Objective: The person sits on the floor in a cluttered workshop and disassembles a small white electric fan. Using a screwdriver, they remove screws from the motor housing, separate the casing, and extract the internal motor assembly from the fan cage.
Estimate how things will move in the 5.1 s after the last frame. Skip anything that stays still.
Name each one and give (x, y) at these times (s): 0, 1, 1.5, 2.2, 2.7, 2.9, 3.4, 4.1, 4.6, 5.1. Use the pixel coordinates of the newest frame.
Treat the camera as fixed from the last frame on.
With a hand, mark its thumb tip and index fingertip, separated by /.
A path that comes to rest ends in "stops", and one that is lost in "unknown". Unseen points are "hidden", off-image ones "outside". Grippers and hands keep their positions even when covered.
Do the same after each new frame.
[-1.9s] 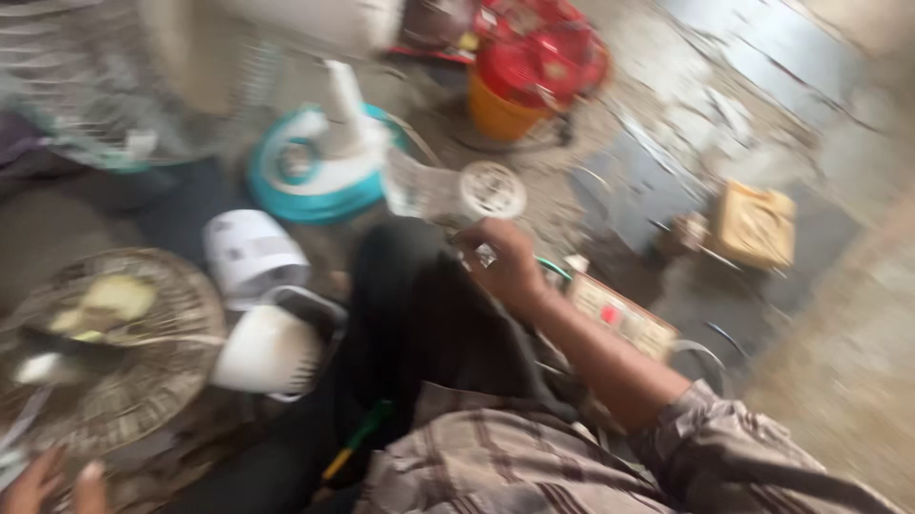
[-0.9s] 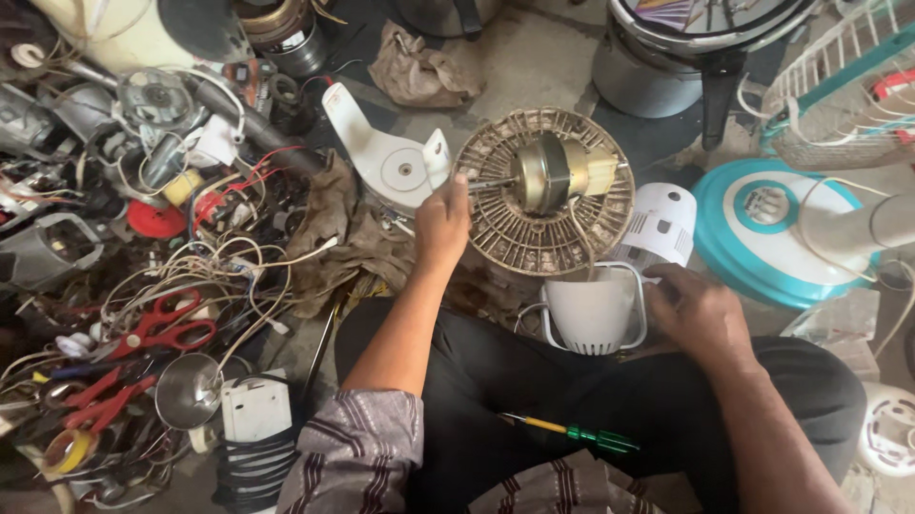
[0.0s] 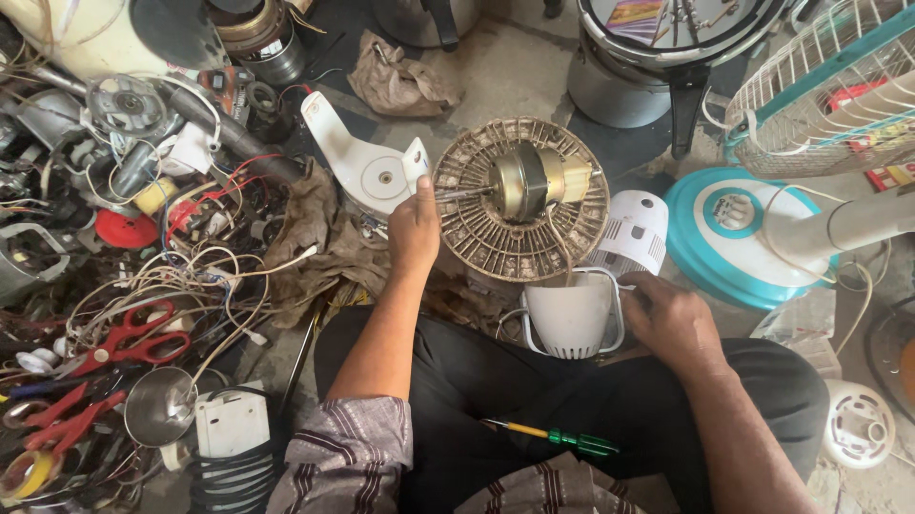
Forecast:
left hand: (424, 179)/(437, 217) (428, 182)/(437, 218) (441, 191)/(443, 204) (430, 177)/(441, 204) (445, 193)/(443, 186) (444, 183)/(440, 199) (445, 185)/(448, 197) (435, 179)/(441, 196) (439, 184)/(434, 184) (437, 181)/(440, 200)

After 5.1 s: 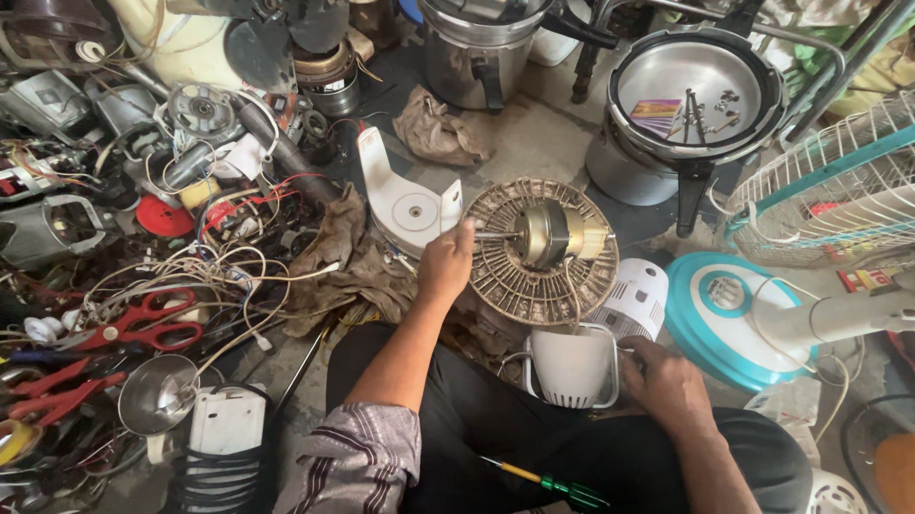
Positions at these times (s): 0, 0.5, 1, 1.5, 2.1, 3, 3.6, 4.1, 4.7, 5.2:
brass fan motor with shaft and cord: (550, 236) (554, 232) (553, 234) (556, 234) (543, 230) (537, 229) (537, 226) (542, 224) (570, 232) (563, 230)
left hand: (470, 221)/(467, 239) (477, 227)/(471, 226) (479, 228)/(470, 227) (464, 214)/(464, 246) (472, 233)/(472, 222) (469, 221)/(466, 217) (471, 214)/(465, 231) (482, 231)/(476, 217) (488, 225)/(477, 232) (489, 265)/(468, 282)
right hand: (620, 358)/(623, 346) (622, 357)/(624, 344) (621, 359)/(624, 345) (621, 360)/(625, 344) (541, 271)/(556, 194) (536, 263)/(547, 198) (537, 261)/(551, 198) (541, 262)/(554, 192) (711, 344)/(725, 317) (694, 355)/(698, 338)

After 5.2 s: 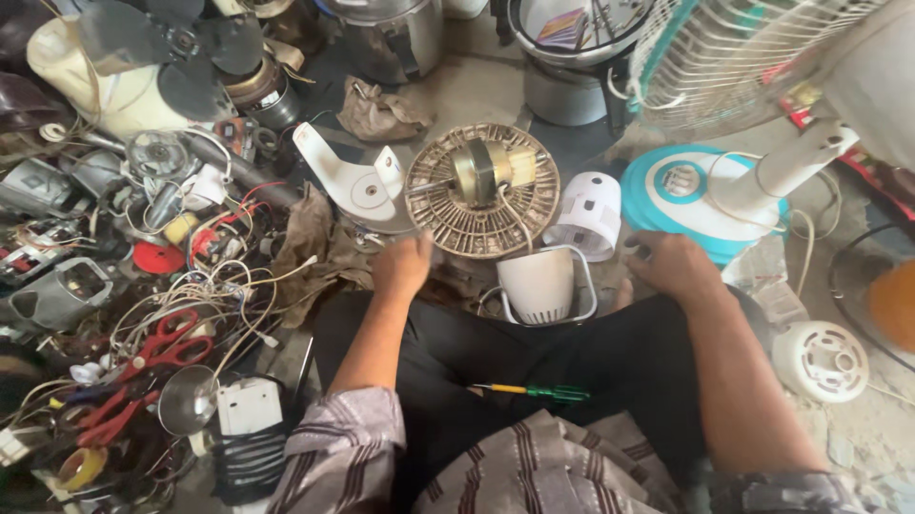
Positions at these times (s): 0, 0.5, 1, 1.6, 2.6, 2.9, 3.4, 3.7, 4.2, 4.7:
white cup-shaped motor housing: (538, 286) (538, 286) (514, 273) (505, 294) (552, 266) (574, 253) (582, 221) (576, 224) (589, 242) (660, 250)
white perforated motor cover: (588, 214) (588, 214) (588, 214) (588, 214) (588, 214) (588, 214) (588, 214) (588, 214) (564, 197) (632, 283)
white handle frame with metal ring: (589, 283) (589, 283) (589, 283) (589, 283) (589, 283) (589, 283) (543, 289) (536, 297) (539, 302) (538, 284)
left hand: (428, 231)/(418, 252) (484, 333)/(481, 334) (492, 323)/(486, 321) (491, 287)/(479, 275) (411, 275)/(400, 242) (525, 283)/(525, 251) (535, 328)/(543, 310) (521, 341)/(522, 329) (520, 340)/(527, 332) (517, 322)/(525, 316)
right hand: (627, 258)/(631, 242) (592, 272)/(599, 258) (521, 269)/(522, 227) (504, 336)/(507, 320) (571, 308)/(568, 304) (616, 273)/(614, 269) (618, 224)/(615, 219) (609, 232)/(583, 202) (597, 215)/(580, 185) (697, 266)/(706, 282)

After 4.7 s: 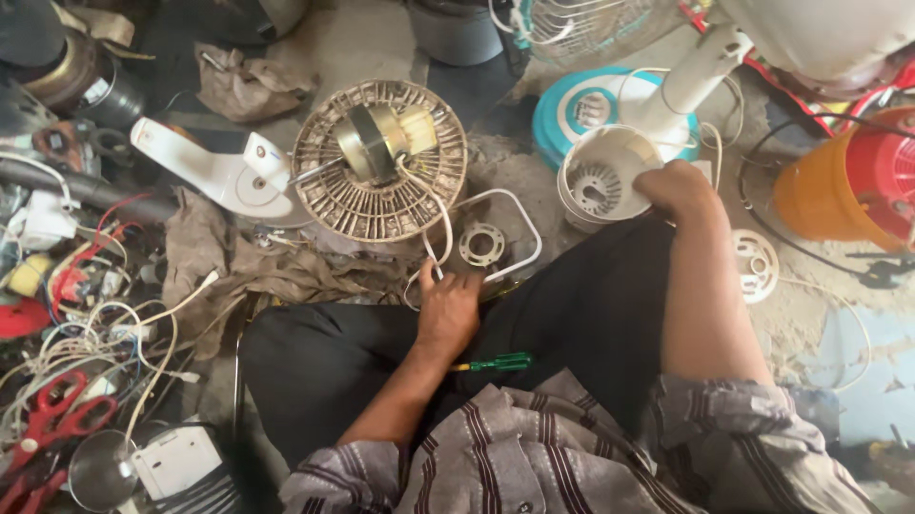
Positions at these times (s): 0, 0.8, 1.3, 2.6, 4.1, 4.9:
brass fan motor with shaft and cord: (375, 143) (375, 143) (375, 143) (375, 143) (415, 129) (411, 118)
white cup-shaped motor housing: (608, 176) (837, 197) (842, 287) (830, 237) stops
white perforated motor cover: (583, 218) (724, 195) (834, 230) (773, 188) stops
white handle frame with metal ring: (486, 240) (696, 166) (778, 206) (761, 236) (745, 220) (745, 220)
left hand: (471, 288)/(478, 279) (629, 248)/(633, 237) (777, 249)/(774, 249) (398, 187)/(381, 146) (404, 168)/(390, 74) (411, 163)/(376, 74)
right hand: (647, 186)/(657, 201) (853, 230)/(864, 226) (902, 286)/outside (718, 197)/(725, 185) (498, 217)/(497, 199) (488, 293)/(484, 281)

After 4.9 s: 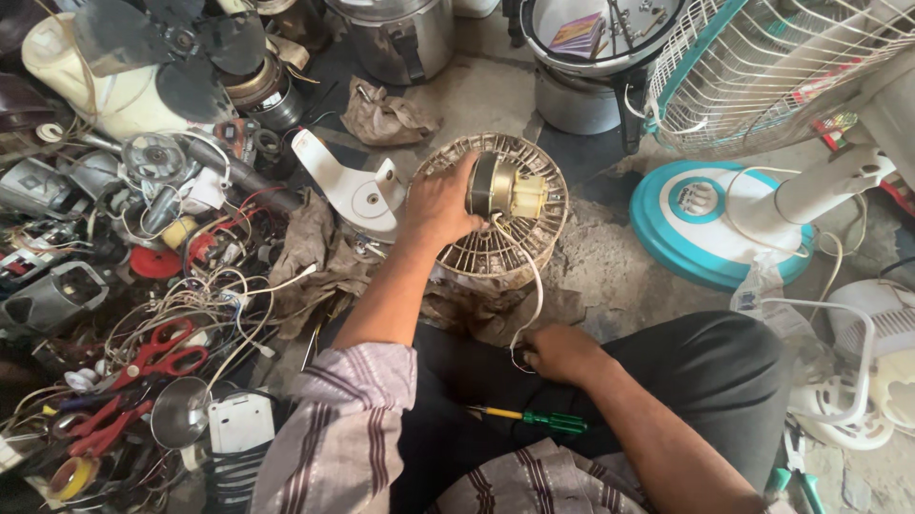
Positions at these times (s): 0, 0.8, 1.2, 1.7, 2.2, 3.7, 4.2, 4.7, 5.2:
brass fan motor with shaft and cord: (493, 187) (490, 207) (482, 213) (481, 215) (478, 212) (498, 205) (497, 206) (492, 208) (490, 204)
green and yellow screwdriver: (530, 417) (530, 417) (530, 417) (530, 417) (530, 417) (589, 256) (603, 238) (584, 247) (557, 260)
left hand: (482, 228)/(470, 151) (413, 211)/(392, 190) (407, 192)/(414, 188) (412, 196)/(418, 193) (401, 183)/(406, 196) (470, 183)/(481, 168) (511, 225)/(496, 169) (497, 207)/(466, 197) (480, 224)/(462, 206)
right hand: (528, 361)/(527, 348) (558, 262)/(566, 222) (493, 249)/(481, 176) (488, 251)/(474, 179) (545, 261)/(551, 211) (581, 270)/(599, 260) (595, 249)/(614, 248) (585, 270)/(595, 242) (571, 284)/(573, 255)

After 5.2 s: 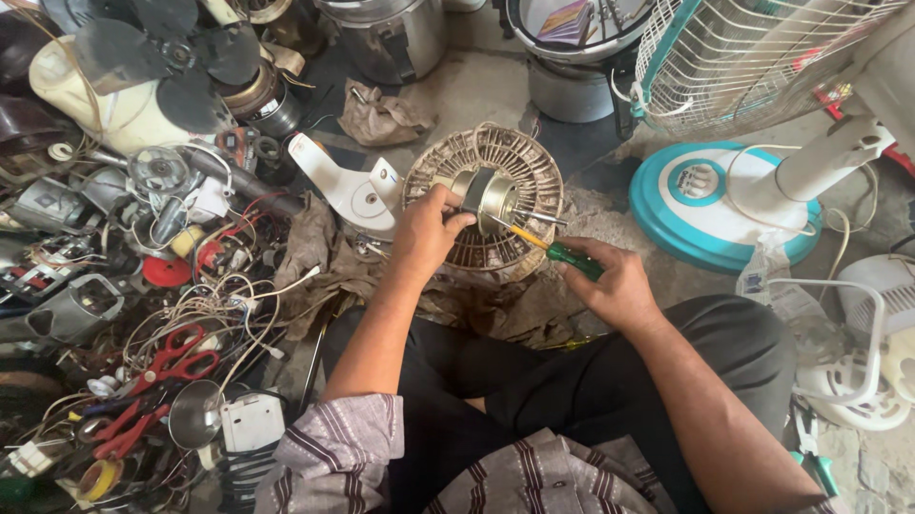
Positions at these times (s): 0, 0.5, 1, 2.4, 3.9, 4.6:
brass fan motor with shaft and cord: (482, 198) (480, 199) (481, 204) (476, 206) (470, 215) (466, 213)
left hand: (473, 218)/(455, 202) (487, 231)/(453, 210) (485, 239)/(458, 217) (486, 238)/(459, 219) (452, 237)/(448, 229) (442, 230)/(435, 222)
right hand: (564, 270)/(564, 242) (563, 262)/(558, 242) (558, 270)/(540, 241) (582, 267)/(598, 271) (601, 252)/(587, 250) (587, 264)/(591, 241)

